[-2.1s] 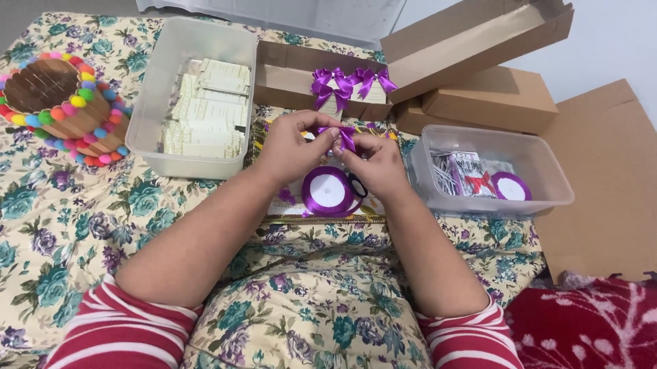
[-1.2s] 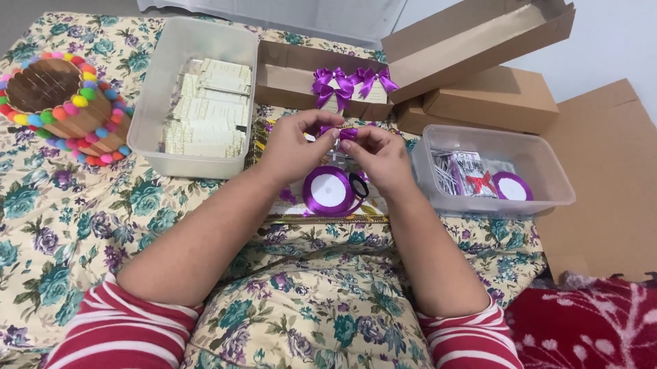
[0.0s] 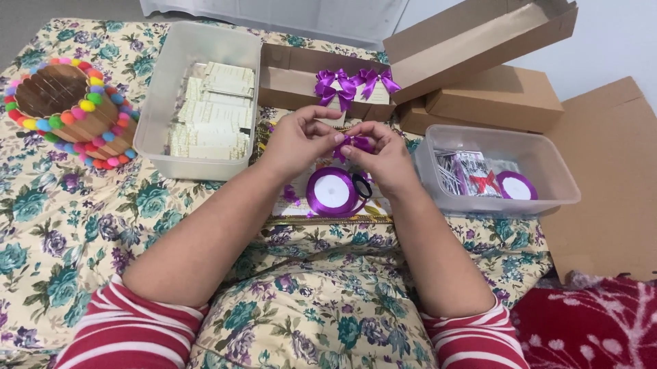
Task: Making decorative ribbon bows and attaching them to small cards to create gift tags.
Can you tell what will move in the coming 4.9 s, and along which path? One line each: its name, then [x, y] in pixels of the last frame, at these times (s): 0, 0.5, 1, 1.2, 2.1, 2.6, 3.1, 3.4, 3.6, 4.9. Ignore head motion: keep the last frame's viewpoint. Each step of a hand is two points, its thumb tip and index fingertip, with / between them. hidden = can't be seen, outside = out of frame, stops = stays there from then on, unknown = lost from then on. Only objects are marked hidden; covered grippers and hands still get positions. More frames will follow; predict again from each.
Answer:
left hand: [338, 140]/[339, 117] [346, 137]/[336, 113] [336, 137]/[338, 102] [340, 149]/[341, 140] [338, 141]/[337, 141] [316, 135]/[329, 125] [306, 116]/[324, 105] stops
right hand: [342, 154]/[349, 134] [340, 157]/[345, 136] [340, 159]/[344, 144] [338, 160]/[345, 146] [344, 148]/[349, 130] [362, 142]/[368, 124] [301, 194]/[305, 168] [297, 200]/[304, 175] [300, 199]/[297, 169] [294, 183]/[297, 163]

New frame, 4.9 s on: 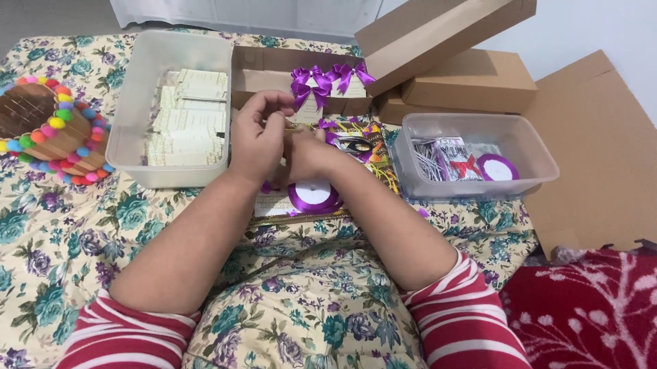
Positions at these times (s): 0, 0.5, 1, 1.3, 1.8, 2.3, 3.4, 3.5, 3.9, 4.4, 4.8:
small cream printed card: hidden [301, 113] [305, 109] [300, 108] [295, 109] [303, 112] [311, 125] [311, 127] [313, 136] [313, 140] [314, 141]
metal hole punch: [352, 146] [352, 146] [326, 149] [324, 147] [328, 142] [353, 98] [361, 131] [361, 132] [358, 140] [353, 142] [353, 143]
left hand: [277, 114]/[293, 102] [293, 121]/[298, 108] [293, 109]/[294, 109] [291, 104]/[292, 106] [285, 104]/[287, 106] [292, 113]/[298, 107] [306, 116]/[311, 104] [307, 119]/[310, 105] [313, 129]/[318, 114] [311, 132]/[319, 118] [310, 134]/[317, 121]
right hand: [272, 183]/[275, 164] [304, 126]/[308, 133] [346, 141]/[342, 139] [347, 137]/[351, 134] [346, 149]/[351, 144] [358, 118]/[365, 117] [375, 141]/[375, 136] [375, 148]/[377, 143] [372, 154]/[374, 148] [366, 158]/[368, 150] [364, 161]/[369, 152]

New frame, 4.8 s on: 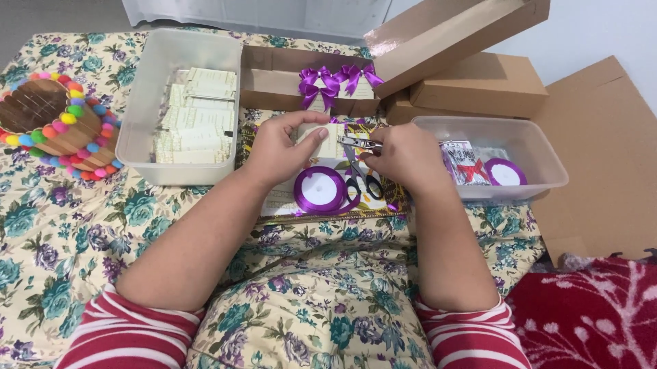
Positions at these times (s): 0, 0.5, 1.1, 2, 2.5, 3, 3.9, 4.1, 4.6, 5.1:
purple ribbon bow: [333, 131] [333, 131] [333, 131] [333, 131] [333, 143] [342, 86] [318, 118] [323, 117] [324, 130] [329, 139]
small cream printed card: [323, 140] [323, 140] [324, 141] [311, 117] [314, 128] [318, 131] [322, 144] [322, 144] [317, 147] [317, 155]
metal hole punch: [362, 144] [361, 144] [361, 144] [337, 158] [341, 159] stops
left hand: [320, 133]/[327, 120] [321, 134]/[328, 122] [322, 134]/[329, 121] [300, 118]/[301, 100] [305, 131]/[314, 107] [313, 132]/[314, 111] [315, 138]/[319, 117] [318, 138]/[322, 114] [321, 130]/[321, 120] [330, 138]/[331, 128]
right hand: [373, 161]/[378, 153] [373, 162]/[379, 156] [375, 161]/[378, 152] [349, 154]/[354, 145] [340, 127]/[342, 128] [354, 98]/[354, 91] [332, 114]/[332, 114] [336, 117]/[339, 109] [329, 120]/[335, 108] [330, 122]/[334, 106]

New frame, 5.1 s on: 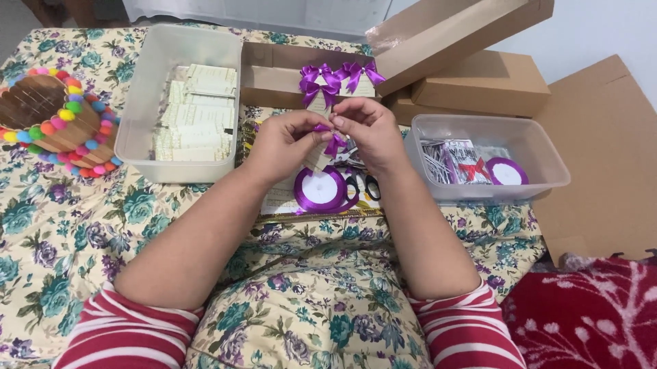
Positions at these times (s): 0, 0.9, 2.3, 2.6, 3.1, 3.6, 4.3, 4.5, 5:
purple ribbon bow: [331, 137] [323, 123] [324, 123] [323, 122] [319, 121] [325, 124] [330, 136] [327, 135] [318, 130]
left hand: [332, 137]/[332, 127] [321, 124]/[320, 130] [317, 125]/[319, 126] [315, 124]/[318, 124] [317, 124]/[319, 123] [319, 128]/[320, 125] [324, 137]/[326, 134] [322, 137]/[323, 134] [319, 129]/[321, 131]
right hand: [332, 121]/[336, 105] [321, 130]/[329, 104] [320, 133]/[327, 120] [322, 133]/[326, 121] [327, 128]/[328, 119] [327, 129]/[338, 116] [334, 124]/[346, 114] [333, 121]/[352, 121] [326, 133]/[331, 119]

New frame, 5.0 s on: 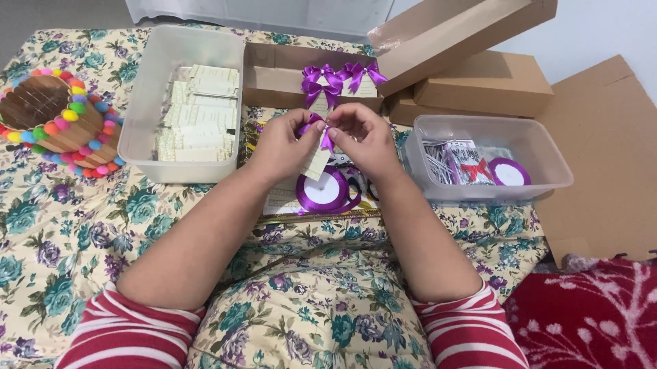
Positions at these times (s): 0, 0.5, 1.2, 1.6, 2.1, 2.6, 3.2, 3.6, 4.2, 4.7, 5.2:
purple ribbon bow: [319, 129] [324, 129] [326, 128] [323, 124] [325, 125] [323, 130] [324, 128] [320, 127] [378, 24] [368, 57] [369, 64]
small cream printed card: [317, 157] [316, 156] [318, 158] [320, 153] [320, 154] [319, 157] [319, 157] [314, 153] [368, 49] [367, 61] [367, 75]
left hand: [320, 128]/[323, 130] [316, 124]/[320, 131] [319, 127]/[323, 133] [319, 122]/[321, 130] [326, 133]/[324, 130] [320, 138]/[324, 135] [321, 136]/[321, 135] [318, 132]/[321, 128] [312, 118]/[308, 91] stops
right hand: [328, 133]/[332, 118] [332, 131]/[329, 125] [327, 127]/[330, 123] [328, 120]/[329, 121] [332, 131]/[332, 120] [337, 130]/[338, 112] [336, 130]/[341, 112] [328, 136]/[333, 111] [398, 37]/[394, 22] [390, 70]/[368, 66] [382, 67]/[386, 67]

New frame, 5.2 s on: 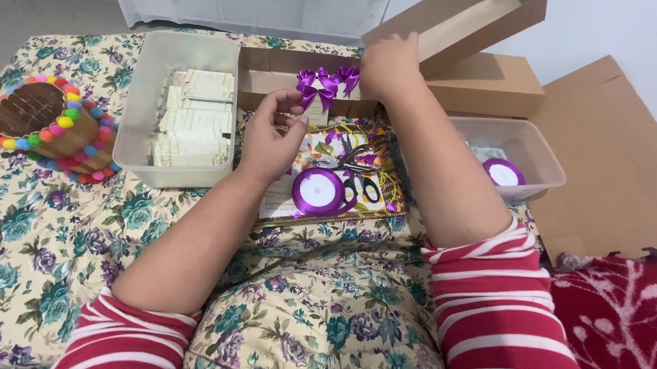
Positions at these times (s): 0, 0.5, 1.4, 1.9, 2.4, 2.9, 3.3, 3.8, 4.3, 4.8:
small cream printed card: [360, 81] [360, 96] stops
metal hole punch: [347, 161] [347, 161] [347, 161] [336, 164] [337, 148] [345, 149] stops
black-handled scissors: [357, 183] [357, 183] [357, 183] [357, 183] [357, 183] [357, 183] [357, 183] [355, 188] [370, 166] [382, 162]
left hand: [302, 123]/[301, 97] [298, 113]/[305, 98] [307, 131]/[316, 128] [319, 176]/[325, 159] [325, 223]/[328, 181] [331, 208]/[331, 165] [343, 183]/[340, 183] [303, 117]/[312, 102] [299, 120]/[323, 111] [298, 121]/[320, 104]
right hand: [375, 73]/[380, 72] [477, 110]/[487, 65] [432, 165]/[405, 194] [350, 172]/[344, 157] [348, 163]/[345, 141] [352, 191]/[349, 181] [355, 156]/[346, 138] [355, 195]/[359, 182] [385, 181]/[383, 174] [410, 171]/[410, 162]

